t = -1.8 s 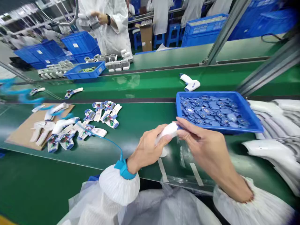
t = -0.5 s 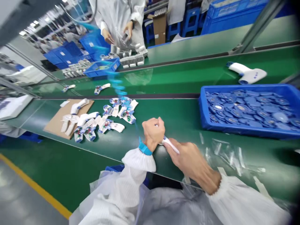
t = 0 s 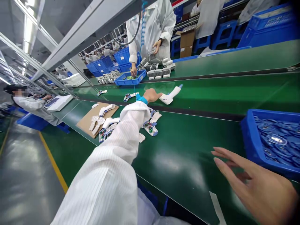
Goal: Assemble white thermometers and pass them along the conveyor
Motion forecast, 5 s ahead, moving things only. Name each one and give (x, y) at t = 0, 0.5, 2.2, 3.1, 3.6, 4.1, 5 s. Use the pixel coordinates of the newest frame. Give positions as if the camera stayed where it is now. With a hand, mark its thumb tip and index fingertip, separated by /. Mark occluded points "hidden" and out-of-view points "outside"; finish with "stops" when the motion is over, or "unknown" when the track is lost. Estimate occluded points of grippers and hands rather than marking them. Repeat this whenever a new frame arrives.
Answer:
white thermometer: (170, 96) outside stops
white and blue thermometer body: hidden hidden (247, 192) (252, 197) outside (253, 199) (253, 201)
white thermometer shell half: hidden hidden hidden hidden outside outside (240, 201)
left hand: (162, 97)/(157, 101) (169, 111)/(166, 108) (235, 170)/(227, 168) (282, 220)/(258, 193) (272, 209)/(259, 205) outside/(261, 198) outside/(238, 196)
right hand: (215, 162)/(213, 150) (180, 154)/(177, 150) outside outside/(260, 208) unknown

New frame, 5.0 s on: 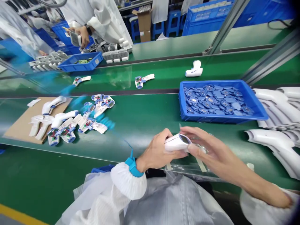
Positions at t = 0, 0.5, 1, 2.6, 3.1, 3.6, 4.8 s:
white and blue thermometer body: (179, 142) (168, 140) hidden hidden hidden (154, 134) (171, 127)
left hand: (189, 155)/(174, 143) (176, 148)/(172, 141) (168, 140)/(165, 133) unknown
right hand: (182, 142)/(178, 136) (166, 117)/(173, 135) (158, 111)/(167, 129) unknown

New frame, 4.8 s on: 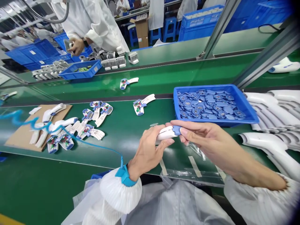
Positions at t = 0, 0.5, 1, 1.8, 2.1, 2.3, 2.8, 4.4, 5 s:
white and blue thermometer body: (165, 133) (170, 133) (166, 147) (162, 149) (161, 148) (121, 92) (168, 87) stops
white and blue thermometer body: (143, 104) (143, 104) (143, 104) (143, 104) (143, 104) (143, 104) (137, 108) (113, 119) (113, 119)
white and blue thermometer body: (128, 83) (128, 83) (128, 83) (128, 83) (128, 83) (128, 83) (152, 77) (147, 135) (178, 144)
white thermometer shell half: (272, 148) (272, 148) (272, 148) (272, 148) (272, 148) (272, 148) (272, 148) (272, 148) (222, 150)
left hand: (172, 138)/(169, 128) (172, 137)/(170, 132) (157, 131)/(153, 146) (163, 134)/(153, 138) (151, 141)/(149, 138) (117, 89)/(120, 97) (132, 116)/(131, 113) (148, 137)/(142, 132) (176, 147)/(172, 139)
right hand: (179, 131)/(170, 123) (177, 135)/(166, 125) (168, 151)/(164, 148) (159, 153)/(157, 152) (171, 151)/(167, 142) (176, 91)/(175, 90) (160, 64)/(165, 75) (200, 144)/(194, 143) unknown

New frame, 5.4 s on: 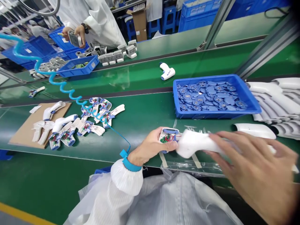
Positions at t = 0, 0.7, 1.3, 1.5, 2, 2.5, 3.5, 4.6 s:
white and blue thermometer body: (170, 136) (161, 138) (148, 143) (147, 140) (140, 133) (145, 126) (156, 135) (109, 96)
white thermometer shell half: (199, 143) (156, 142) hidden hidden hidden hidden hidden hidden
left hand: (182, 146)/(177, 133) (175, 147)/(168, 136) (164, 144)/(162, 136) (169, 142)/(162, 139) (142, 136)/(141, 125) (157, 124)/(156, 124) (152, 120)/(149, 134) (107, 92)/(107, 103)
right hand: (213, 147)/(208, 136) (167, 139)/(165, 135) (152, 118)/(162, 135) (155, 112)/(160, 131) (185, 95)/(183, 94) (181, 100)/(178, 100) (165, 137)/(163, 135) (137, 108)/(137, 104)

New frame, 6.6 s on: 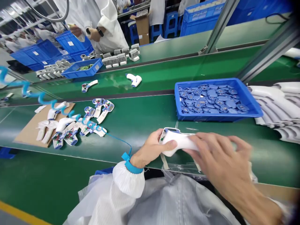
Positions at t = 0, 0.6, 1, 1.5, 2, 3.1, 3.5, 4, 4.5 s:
white and blue thermometer body: (172, 133) (173, 138) (159, 146) (159, 135) (166, 139) (154, 125) (162, 120) (167, 126) (158, 136)
white thermometer shell half: (180, 142) (166, 142) hidden hidden hidden hidden hidden hidden hidden
small blue cap: hidden hidden hidden hidden hidden (183, 101) (171, 117) hidden hidden
left hand: (178, 139)/(175, 135) (176, 144)/(174, 137) (168, 146)/(168, 141) (165, 138)/(165, 133) (174, 145)/(170, 139) (157, 122)/(158, 120) (167, 124)/(165, 116) (166, 129)/(166, 128) (154, 127)/(153, 134)
right hand: (190, 147)/(190, 138) (177, 144)/(173, 135) (151, 121)/(164, 137) (157, 115)/(166, 131) (168, 118)/(170, 135) (183, 99)/(180, 98) (170, 116)/(166, 114) (174, 125)/(170, 124) (164, 134)/(167, 144)

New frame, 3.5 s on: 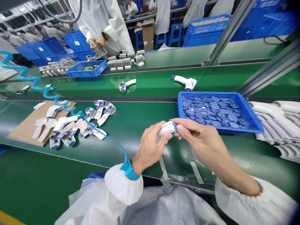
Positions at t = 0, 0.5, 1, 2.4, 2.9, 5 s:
white and blue thermometer body: (167, 130) (171, 137) (161, 146) (137, 79) stops
white and blue thermometer body: (127, 84) (127, 84) (127, 84) (157, 81) (174, 146) (175, 151)
left hand: (170, 134)/(169, 125) (169, 138)/(168, 136) (157, 135)/(155, 142) (156, 85)/(154, 83) (172, 144)/(169, 142) (174, 137)/(178, 145)
right hand: (175, 127)/(170, 124) (177, 136)/(173, 134) (167, 143)/(168, 154) (204, 133)/(198, 127) (190, 142)/(187, 146) (212, 160)/(214, 153)

